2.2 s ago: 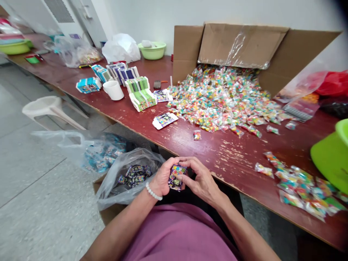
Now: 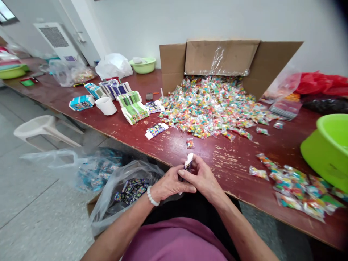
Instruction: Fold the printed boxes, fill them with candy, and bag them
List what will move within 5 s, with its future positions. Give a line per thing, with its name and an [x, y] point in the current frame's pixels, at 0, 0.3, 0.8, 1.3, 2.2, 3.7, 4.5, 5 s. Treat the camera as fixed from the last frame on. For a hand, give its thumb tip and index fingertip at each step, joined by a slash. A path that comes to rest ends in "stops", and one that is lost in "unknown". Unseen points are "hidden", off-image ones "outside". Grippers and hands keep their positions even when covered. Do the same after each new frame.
purple printed candy box: [186, 168] [187, 171] [181, 172] [170, 168] [185, 176] [179, 187] [175, 192] [167, 200]
purple printed candy box: hidden hidden [200, 167] [208, 157] [213, 165] stops
left hand: [198, 191]/[198, 173] [196, 189]/[200, 180] [187, 174]/[192, 172] [178, 174]/[181, 169] [184, 175]/[181, 162] [179, 167]/[191, 174] [178, 173]/[185, 168] [170, 196]/[167, 193]
right hand: [179, 172]/[185, 158] [184, 172]/[185, 159] [206, 156]/[202, 148] [201, 158]/[212, 144] [192, 164]/[188, 164] [183, 170]/[187, 173] [182, 179]/[183, 186] [188, 144]/[187, 138]

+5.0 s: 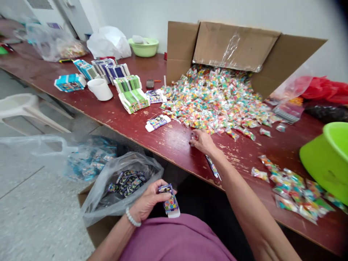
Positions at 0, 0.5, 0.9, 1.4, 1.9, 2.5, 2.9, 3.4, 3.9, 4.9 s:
purple printed candy box: [170, 200] [161, 187] [173, 184] [175, 190] [175, 190] [175, 193] [177, 190] [168, 185] hidden hidden
purple printed candy box: [213, 167] [213, 167] [213, 167] [213, 167] [213, 167] [213, 167] [213, 167] [213, 167] [208, 170] [189, 190]
small clear candy packet: [192, 138] [186, 154] [187, 175] hidden hidden hidden hidden hidden hidden hidden
left hand: [172, 195]/[168, 190] [166, 191]/[166, 183] [178, 189]/[179, 177] [177, 171]/[186, 181] [175, 172]/[184, 176] [172, 169]/[183, 174] [173, 165]/[187, 169] [168, 169]/[174, 163] [181, 180]/[180, 176] [204, 218]/[200, 204]
right hand: [191, 140]/[190, 134] [189, 150]/[190, 151] [187, 170]/[190, 166] [187, 175]/[184, 170] [187, 174]/[183, 168] [183, 179]/[180, 179] [180, 177]/[181, 180] [177, 185]/[176, 174] [210, 170]/[213, 166] [186, 195]/[187, 174]

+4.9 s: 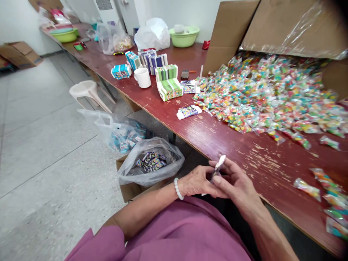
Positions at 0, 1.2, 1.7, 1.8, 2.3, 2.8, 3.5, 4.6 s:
purple printed candy box: [216, 173] [220, 174] [214, 173] [214, 173] [218, 173] [211, 167] [182, 180] [221, 170]
left hand: [228, 200]/[224, 189] [218, 165]/[212, 160] [206, 150]/[216, 164] [208, 151]/[216, 162] [209, 154]/[218, 171] [209, 158]/[209, 158] [180, 186]/[182, 181] [211, 153]/[218, 161]
right hand: [213, 176]/[214, 160] [224, 160]/[221, 161] [220, 162]/[215, 165] [219, 162]/[216, 166] [219, 158]/[216, 162] [224, 141]/[219, 137] [255, 119]/[248, 124] [232, 161]/[225, 163]

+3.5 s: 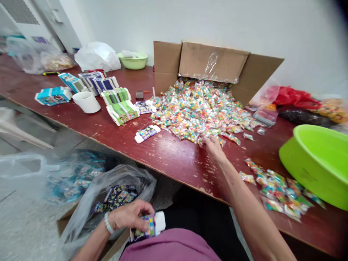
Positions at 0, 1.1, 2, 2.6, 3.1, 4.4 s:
purple printed candy box: [147, 227] [173, 201] [167, 207] [165, 208] hidden hidden
purple printed candy box: [147, 133] [147, 133] [147, 133] [147, 133] [147, 133] [181, 177]
left hand: [149, 233]/[152, 221] [171, 181]/[181, 186] [168, 184]/[175, 183] [168, 186]/[178, 183] [126, 180]/[127, 177] [185, 180]/[181, 173]
right hand: [202, 134]/[199, 138] [189, 186]/[185, 188] [174, 195]/[174, 193] [172, 200]/[171, 199] [185, 178]/[186, 169] [191, 166]/[189, 163]

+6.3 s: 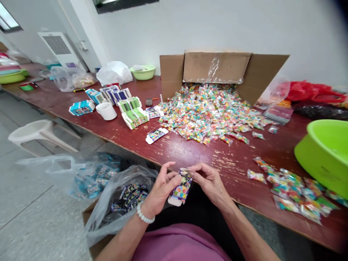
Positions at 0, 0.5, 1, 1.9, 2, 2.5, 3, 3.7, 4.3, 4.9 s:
purple printed candy box: [181, 187] [180, 190] [177, 188] [158, 210] [162, 195] [180, 193] [178, 190] [175, 190] hidden hidden
small clear candy packet: hidden hidden hidden [205, 151] [200, 158] [184, 180] hidden hidden hidden hidden
left hand: [182, 177]/[179, 166] [177, 166]/[190, 170] [177, 166]/[187, 167] [157, 212]/[160, 206] [164, 194]/[164, 190] [186, 192]/[183, 185] [181, 178]/[184, 181] [173, 168]/[187, 172] [142, 173]/[141, 169] [158, 138]/[152, 133]
right hand: [189, 172]/[188, 174] [186, 174]/[186, 177] [183, 181]/[178, 179] [211, 147]/[211, 151] [207, 153]/[208, 157] [188, 175]/[188, 179] [183, 182]/[181, 180] [181, 178]/[183, 181] [194, 165]/[194, 162] [196, 164]/[195, 164]

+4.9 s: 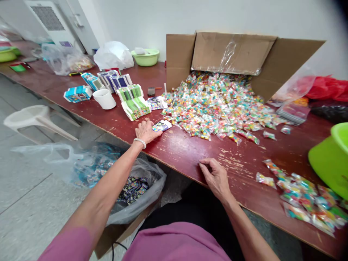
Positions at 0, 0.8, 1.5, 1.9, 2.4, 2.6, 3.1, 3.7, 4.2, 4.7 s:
purple printed candy box: [161, 127] [189, 185] [191, 180] [192, 181] [191, 193] [189, 195] [188, 194] [183, 196] [172, 205] [156, 196]
left hand: [160, 132]/[153, 126] [197, 198]/[199, 193] [201, 191]/[197, 190] [193, 184]/[182, 162] [191, 184]/[186, 172] [188, 177]/[192, 175] [186, 170]/[195, 188] [181, 169]/[190, 179] [180, 192]/[179, 189] [163, 182]/[161, 180]
right hand: [202, 164]/[200, 164] [196, 176]/[191, 170] [196, 175]/[189, 174] [198, 173]/[198, 161] [196, 176]/[195, 170] [196, 176]/[194, 176] [192, 176]/[191, 178] [186, 185]/[182, 182] [201, 129]/[206, 125] [219, 128]/[216, 133]

